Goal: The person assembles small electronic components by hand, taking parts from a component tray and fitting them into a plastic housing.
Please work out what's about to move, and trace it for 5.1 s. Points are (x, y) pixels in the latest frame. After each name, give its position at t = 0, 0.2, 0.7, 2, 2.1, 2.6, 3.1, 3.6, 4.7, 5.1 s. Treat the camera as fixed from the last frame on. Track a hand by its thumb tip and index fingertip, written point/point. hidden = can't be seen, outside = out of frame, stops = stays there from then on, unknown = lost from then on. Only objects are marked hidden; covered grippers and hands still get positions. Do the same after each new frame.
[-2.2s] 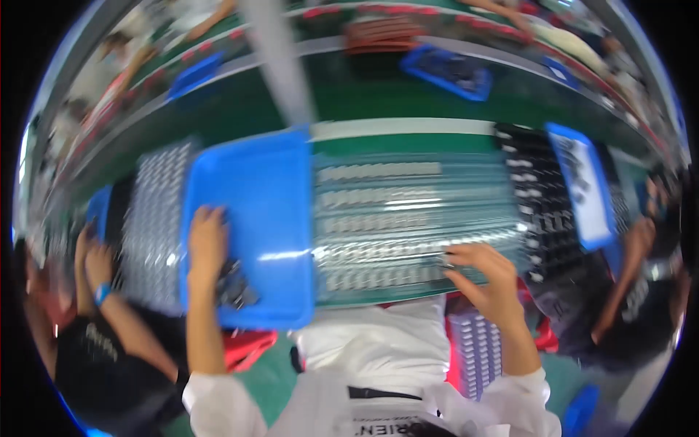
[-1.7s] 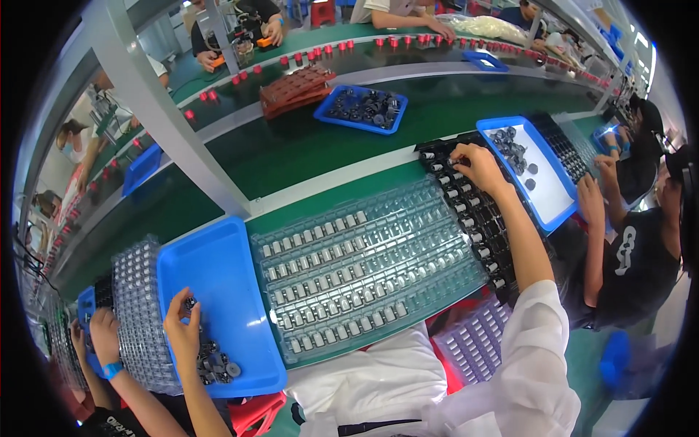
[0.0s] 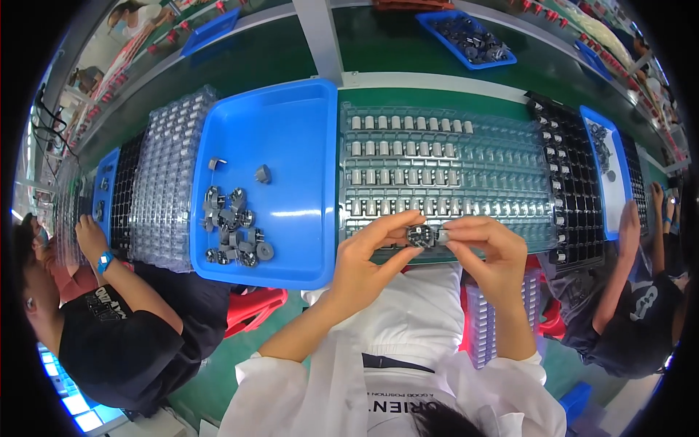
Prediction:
round grey plastic housing: (419, 235) (422, 243) (427, 253) (549, 112) (542, 110) (552, 110) (552, 110) (552, 110) hidden hidden
small silver motor: (442, 236) (437, 245) (434, 252) (551, 113) (544, 111) (552, 110) (552, 110) (552, 110) hidden hidden
round grey plastic housing: hidden hidden hidden (285, 201) (294, 209) (387, 232) (392, 241) (416, 213) (430, 237) (429, 250)
small silver motor: hidden hidden hidden hidden hidden hidden (463, 139) (451, 204) (438, 236) (431, 250)
left hand: (410, 250)/(413, 216) (418, 260)/(418, 216) (426, 265)/(428, 220) (282, 195)/(290, 187) (291, 200)/(300, 194) (385, 238)/(391, 222) (405, 243)/(413, 232) (410, 233)/(415, 202) (427, 254)/(429, 202) (364, 256)/(365, 220)
right hand: (450, 245)/(449, 228) (448, 258)/(448, 245) (446, 258)/(444, 248) (546, 119)/(549, 111) (542, 118)/(545, 110) (490, 139)/(485, 119) (462, 138)/(461, 132) (451, 216)/(451, 197) (447, 245)/(447, 236) (440, 265)/(442, 249)

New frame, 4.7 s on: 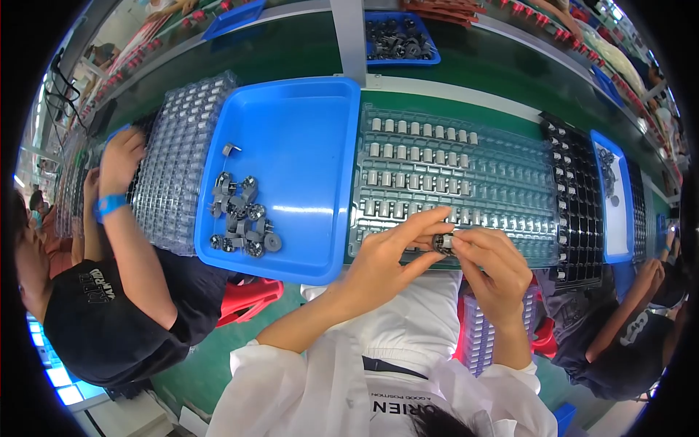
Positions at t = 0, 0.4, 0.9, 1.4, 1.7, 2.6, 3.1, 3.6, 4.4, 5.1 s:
round grey plastic housing: (441, 243) (438, 255) (533, 242) (566, 204) hidden hidden hidden hidden hidden hidden
small silver motor: (449, 241) (440, 255) (534, 243) (567, 205) hidden hidden hidden hidden hidden hidden
round grey plastic housing: hidden hidden (261, 205) (308, 204) (379, 218) (428, 224) (437, 248) (428, 245) (562, 235) (576, 222)
small silver motor: hidden hidden hidden hidden hidden (467, 223) (446, 248) (434, 244) (563, 236) (577, 222)
round grey plastic housing: hidden hidden hidden hidden hidden hidden hidden hidden (270, 195) (354, 217)
left hand: (436, 259)/(444, 207) (374, 256)/(378, 219) (259, 212)/(258, 199) (312, 210)/(317, 195) (369, 229)/(375, 214) (423, 242)/(428, 213) (432, 265)/(435, 211) (426, 262)/(431, 210) (270, 208)/(276, 185) (353, 233)/(359, 207)
right hand: (456, 251)/(458, 243) (447, 271)/(451, 255) (534, 256)/(541, 244) (566, 217)/(568, 207) (533, 225)/(533, 205) (467, 235)/(468, 218) (454, 258)/(455, 250) (444, 260)/(444, 251) (560, 252)/(567, 240) (570, 231)/(571, 219)

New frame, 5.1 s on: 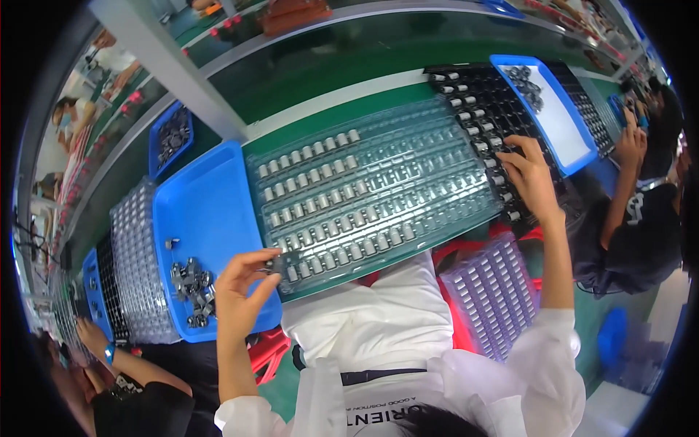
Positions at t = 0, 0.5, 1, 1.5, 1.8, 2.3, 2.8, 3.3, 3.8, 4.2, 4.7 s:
round grey plastic housing: (272, 264) (351, 258) (347, 238) (359, 264) (361, 266) (359, 265) (407, 251) (512, 190) (520, 169) hidden hidden
small silver motor: hidden (406, 239) (387, 237) (370, 263) (367, 265) (365, 263) (409, 250) (513, 190) (521, 169) hidden hidden
round grey plastic housing: hidden hidden hidden hidden hidden hidden hidden (209, 265) (225, 258) (328, 265) (342, 255)
left hand: (278, 278)/(271, 254) (359, 266)/(357, 256) (350, 260)/(350, 245) (362, 278)/(344, 233) (366, 280)/(345, 235) (364, 280)/(346, 236) (235, 298)/(223, 283) (210, 270)/(205, 265) (221, 263)/(218, 256) (329, 275)/(328, 259) (346, 267)/(346, 253)
right hand: (504, 169)/(498, 157) (408, 250)/(407, 236) (393, 243)/(388, 228) (384, 269)/(377, 261) (381, 270)/(374, 263) (382, 270)/(370, 261) (406, 268)/(408, 253) (512, 204)/(517, 192) (518, 187)/(512, 173) (398, 253)/(395, 235) (386, 245)/(381, 231)

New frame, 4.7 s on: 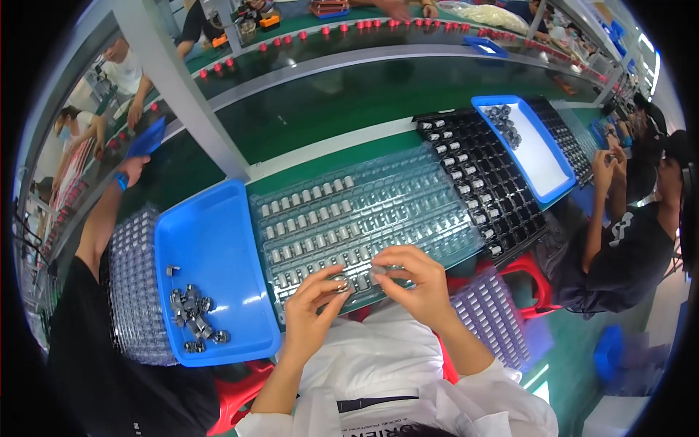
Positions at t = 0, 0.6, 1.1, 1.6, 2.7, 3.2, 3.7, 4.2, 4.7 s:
round grey plastic housing: (341, 284) (357, 293) (360, 296) (355, 297) (501, 228) (491, 223) hidden hidden hidden
small silver motor: (378, 272) (364, 291) (365, 295) (358, 295) (503, 228) (491, 223) hidden hidden hidden
round grey plastic housing: hidden hidden hidden hidden (210, 292) (271, 293) (332, 288) (338, 280) (351, 281)
left hand: (343, 295)/(344, 283) (362, 308)/(344, 266) (364, 311)/(347, 270) (359, 308)/(343, 269) (217, 298)/(208, 275) (268, 306)/(264, 290) (338, 298)/(336, 290) (339, 293)/(340, 281) (351, 297)/(343, 266)
right hand: (381, 275)/(377, 262) (380, 296)/(373, 288) (381, 298)/(373, 292) (374, 303)/(365, 294) (509, 239)/(510, 227) (490, 246)/(480, 233) (376, 288)/(374, 276) (368, 280)/(360, 265) (381, 287)/(373, 274)

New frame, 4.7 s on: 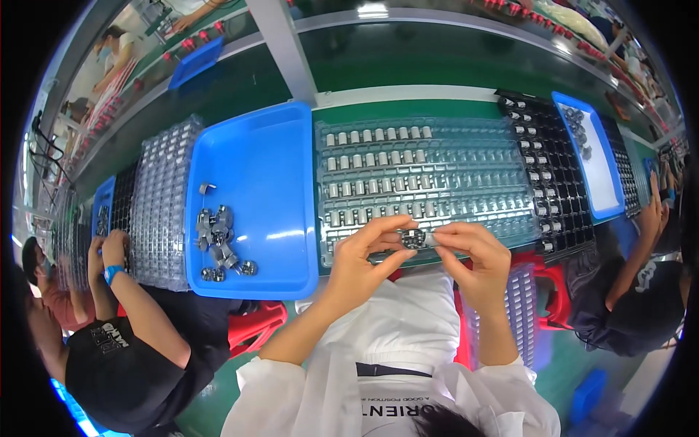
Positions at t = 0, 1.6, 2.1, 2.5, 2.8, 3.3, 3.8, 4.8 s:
round grey plastic housing: (413, 237) (443, 252) (559, 244) (560, 228) (560, 228) (560, 228) (560, 228) hidden
small silver motor: (430, 238) (446, 253) (560, 245) (560, 228) (560, 228) (560, 228) (560, 228) hidden
round grey plastic housing: hidden hidden (282, 230) (303, 233) (384, 232) (386, 229) (415, 241) (414, 250)
small silver motor: hidden hidden hidden hidden (438, 199) (431, 214) (434, 236) (418, 249)
left hand: (407, 254)/(408, 219) (240, 268)/(240, 247) (279, 242)/(279, 216) (305, 249)/(303, 221) (379, 247)/(385, 226) (386, 245)/(387, 233) (408, 260)/(412, 229) (411, 267)/(408, 216)
right hand: (440, 251)/(438, 235) (457, 266)/(461, 248) (561, 256)/(563, 246) (557, 255)/(557, 239) (439, 224)/(437, 204) (429, 221)/(430, 209) (441, 248)/(440, 236) (432, 258)/(427, 249)

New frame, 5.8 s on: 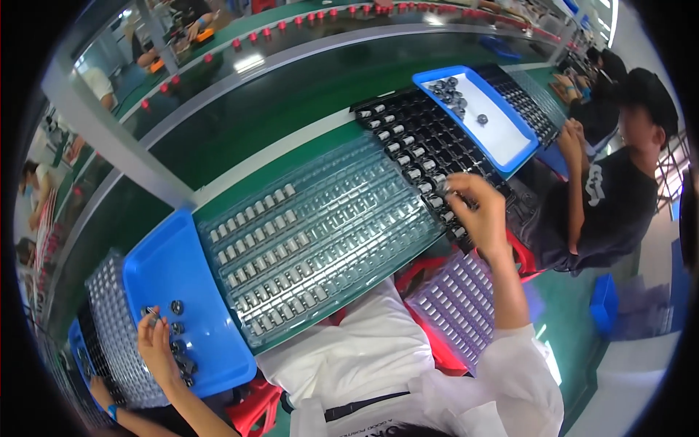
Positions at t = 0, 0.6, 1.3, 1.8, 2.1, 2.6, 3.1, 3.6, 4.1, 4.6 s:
round grey plastic housing: (443, 188) (482, 207) hidden hidden hidden hidden hidden hidden hidden hidden
small silver motor: (446, 188) (484, 207) hidden hidden hidden hidden hidden hidden hidden hidden
round grey plastic housing: (154, 319) (183, 316) (283, 292) (283, 285) (284, 294) (314, 298) (316, 304) (315, 304) (341, 295) (478, 194)
small silver motor: hidden hidden hidden (311, 265) (320, 270) (327, 291) (321, 302) (319, 303) (344, 294) (480, 194)
left hand: (155, 323)/(151, 312) (176, 321)/(178, 315) (284, 307)/(276, 291) (294, 295)/(276, 276) (301, 301)/(286, 277) (326, 311)/(311, 286) (327, 314)/(314, 293) (325, 316)/(313, 294) (196, 308)/(183, 284) (178, 308)/(173, 297)
right hand: (450, 202)/(450, 187) (492, 215)/(489, 206) (341, 271)/(326, 254) (316, 270)/(309, 261) (324, 274)/(316, 264) (342, 298)/(331, 287) (336, 305)/(326, 301) (335, 306)/(324, 301) (350, 302)/(346, 290) (486, 201)/(485, 189)

